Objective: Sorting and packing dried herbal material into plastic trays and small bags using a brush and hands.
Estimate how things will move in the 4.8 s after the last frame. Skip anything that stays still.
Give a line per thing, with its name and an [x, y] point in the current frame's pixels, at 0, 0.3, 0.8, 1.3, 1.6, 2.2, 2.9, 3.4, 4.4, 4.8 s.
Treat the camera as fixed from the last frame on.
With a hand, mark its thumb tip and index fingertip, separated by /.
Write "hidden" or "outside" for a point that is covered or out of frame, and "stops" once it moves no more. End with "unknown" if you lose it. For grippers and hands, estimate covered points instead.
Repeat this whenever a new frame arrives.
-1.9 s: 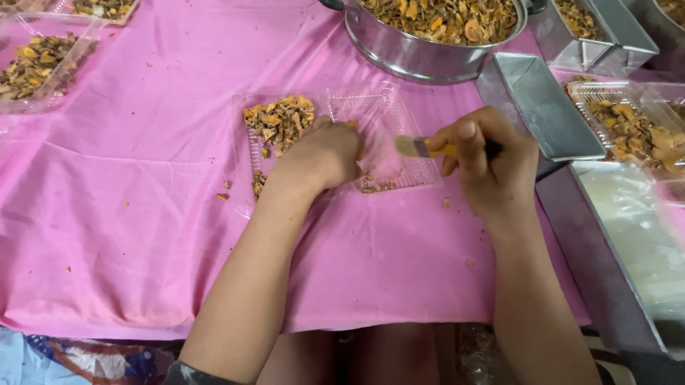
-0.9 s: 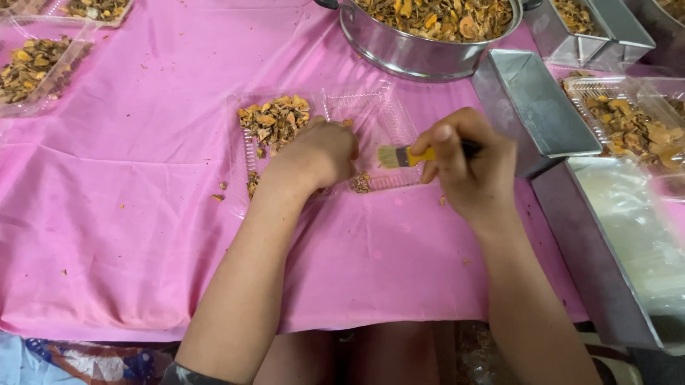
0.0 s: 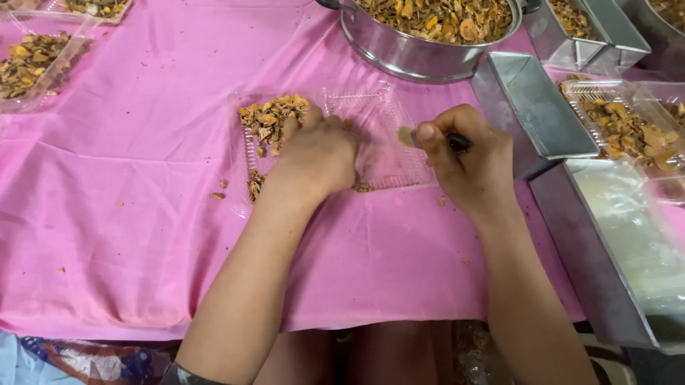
yellow-handled brush: [437, 139] [405, 152] [402, 117] [398, 127] [407, 142] [422, 136] [421, 138] [421, 138] [491, 110] [478, 118]
clear clamshell tray with dried herbs: [326, 143] [330, 143] [342, 138] [342, 137] [342, 136] [342, 134] [340, 139] stops
left hand: [354, 165]/[349, 155] [329, 152]/[328, 151] [325, 140]/[335, 142] [331, 132]/[341, 138] [332, 138]/[342, 142] [348, 158]/[349, 150] [340, 188]/[334, 170] [328, 181]/[326, 177] [389, 116]/[390, 107] [381, 114]/[382, 104]
right hand: [421, 122]/[427, 140] [416, 128]/[403, 148] [404, 127]/[401, 125] [408, 124]/[398, 131] [441, 116]/[416, 135] [450, 111]/[428, 132] [433, 112]/[415, 132] [434, 112]/[417, 133] [574, 90]/[519, 110] [555, 96]/[501, 115]

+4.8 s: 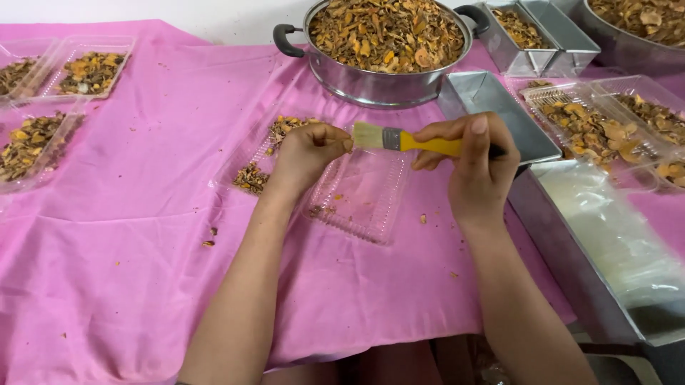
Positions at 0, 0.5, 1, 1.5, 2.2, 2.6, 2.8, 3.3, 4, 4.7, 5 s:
yellow-handled brush: [426, 143] [411, 154] [415, 151] [415, 147] [369, 171] [364, 191] [359, 198] [392, 169] [396, 178] [410, 166] [411, 166]
clear clamshell tray with dried herbs: [317, 180] [317, 180] [317, 180] [317, 180] [317, 180] [313, 173] [316, 172] [320, 166] stops
left hand: [350, 145]/[350, 136] [343, 132]/[342, 124] [316, 117]/[314, 111] [306, 131]/[307, 125] [316, 176]/[305, 173] [305, 177]/[306, 178] [302, 178]/[305, 179] [305, 172]/[309, 171] [333, 195]/[333, 192] [348, 194]/[346, 189] [357, 211]/[349, 200]
right hand: [485, 118]/[448, 138] [458, 123]/[432, 146] [455, 122]/[431, 145] [435, 121]/[420, 147] [378, 146]/[374, 169] [372, 169]/[371, 189] [359, 181]/[364, 197] [402, 137]/[395, 167] [411, 136]/[399, 164] [435, 125]/[416, 154] [431, 126]/[418, 152]

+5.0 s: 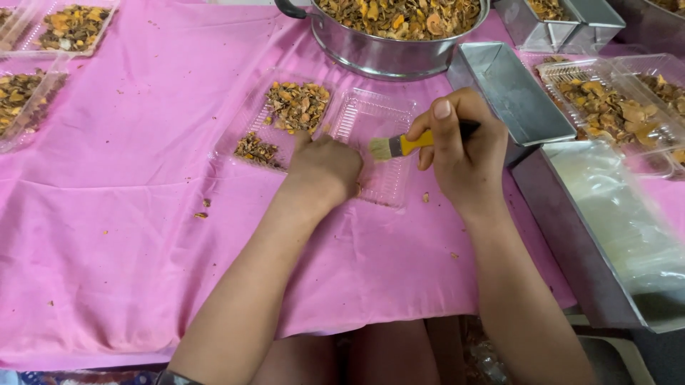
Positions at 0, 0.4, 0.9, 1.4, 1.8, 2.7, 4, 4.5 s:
yellow-handled brush: [420, 140] [422, 139] [428, 136] [420, 141] [423, 120] [402, 135] [405, 102] [388, 132]
clear clamshell tray with dried herbs: [322, 139] [322, 139] [322, 139] [322, 139] [322, 139] [322, 139] [337, 137] [340, 148]
left hand: [357, 189]/[349, 176] [352, 171]/[358, 173] [369, 192]/[359, 184] [369, 187]/[367, 182] [354, 117]/[361, 116] [339, 84]/[342, 80] [251, 125]/[244, 119] [264, 156]/[255, 159]
right hand: [444, 95]/[427, 125] [449, 94]/[429, 125] [451, 90]/[429, 126] [440, 94]/[422, 128] [497, 101]/[455, 115] [442, 115]/[427, 132] [414, 100]/[410, 108] [387, 156]/[387, 142]

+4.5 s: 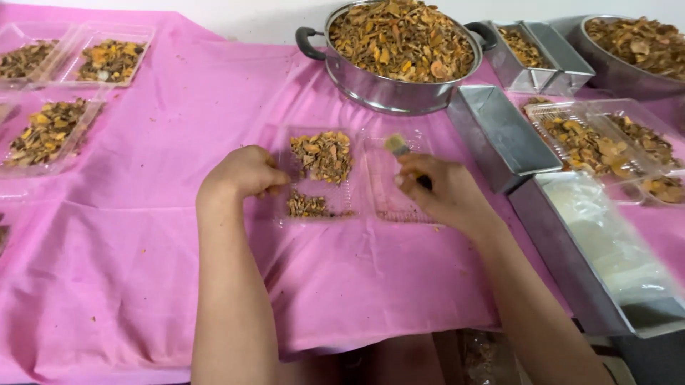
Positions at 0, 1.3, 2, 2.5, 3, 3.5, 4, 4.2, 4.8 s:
yellow-handled brush: [411, 165] [452, 231] stops
small clear plastic bag: hidden hidden [633, 193] [477, 189] [457, 179] [445, 166] [450, 176] stops
left hand: [288, 182]/[277, 184] [296, 182]/[281, 166] [284, 121]/[277, 116] [471, 224]/[479, 151] [477, 236]/[467, 143] [474, 206]/[441, 133] [479, 224]/[449, 137] [478, 213]/[446, 136] [476, 214]/[445, 134]
right hand: [405, 185]/[403, 173] outside outside [508, 154]/[498, 169] [496, 143]/[483, 149] [472, 174]/[469, 160] [472, 195]/[474, 173] [468, 199]/[470, 171] [464, 193]/[469, 167]

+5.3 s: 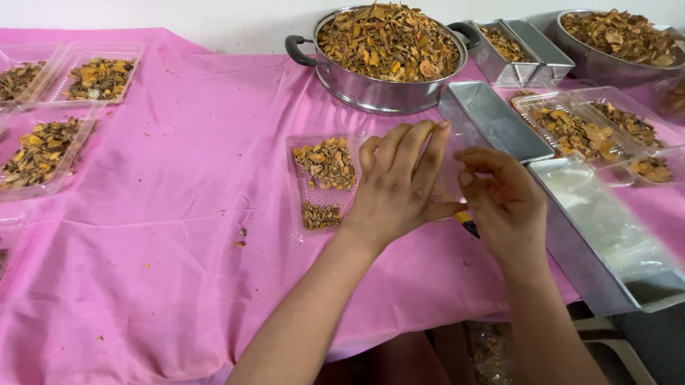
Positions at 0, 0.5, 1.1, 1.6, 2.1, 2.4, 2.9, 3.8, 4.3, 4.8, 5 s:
small clear plastic bag: [449, 166] [444, 169] [443, 169] [297, 113] [292, 139] [300, 149] [326, 157] [319, 151] stops
handful of dried herb pieces: hidden hidden hidden [325, 161] [322, 181] [337, 167] [350, 143] [340, 146] [328, 137] [324, 151] hidden
left hand: [475, 212]/[441, 128] [470, 195]/[448, 131] [460, 193]/[434, 129] [323, 135]/[282, 101] [317, 156]/[279, 127] [318, 171]/[287, 134] [341, 188]/[314, 139] [339, 179]/[304, 132] [339, 182]/[301, 134] [337, 184]/[301, 135] [338, 176]/[299, 133]
right hand: [466, 175]/[464, 161] [433, 180]/[438, 168] [480, 144]/[445, 170] [329, 175]/[323, 146] [333, 189]/[315, 176] [335, 172]/[326, 164] [339, 148]/[333, 129] [337, 146]/[328, 131] [340, 136]/[331, 116] [336, 139]/[336, 114] [359, 123]/[349, 108]

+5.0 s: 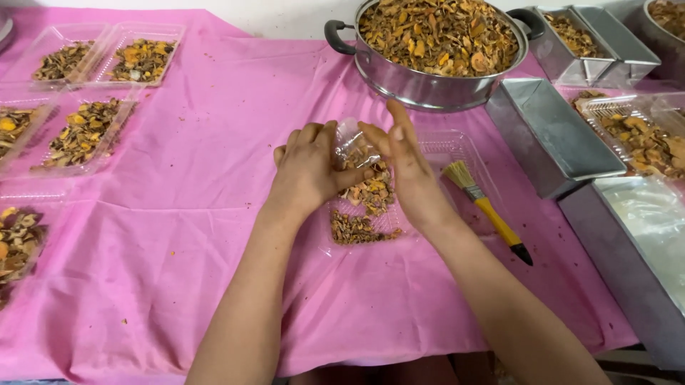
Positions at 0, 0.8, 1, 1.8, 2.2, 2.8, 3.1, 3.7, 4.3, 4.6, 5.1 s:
small clear plastic bag: [351, 150] [322, 147] [341, 160] [356, 153] [361, 155] [355, 149] [356, 153] [374, 161] [330, 122] [325, 135] [357, 152]
handful of dried herb pieces: hidden [348, 168] [371, 151] [383, 136] [387, 133] [371, 142] [366, 152] hidden hidden hidden hidden
left hand: [370, 176]/[333, 126] [340, 180]/[304, 126] [356, 193]/[325, 142] [369, 191]/[340, 135] [371, 183]/[349, 135] [373, 175]/[342, 127] [372, 180]/[341, 130] [389, 188]/[361, 134] [366, 135]/[306, 81] [350, 129]/[301, 83] [332, 175]/[314, 114]
right hand: [403, 124]/[391, 104] [356, 187]/[350, 173] [368, 161]/[358, 141] [371, 141]/[382, 119] [374, 139]/[379, 121] [379, 144]/[368, 127] [389, 131]/[377, 112] [406, 115]/[390, 104] [434, 109]/[411, 89] [333, 193]/[360, 111] [345, 191]/[364, 114]

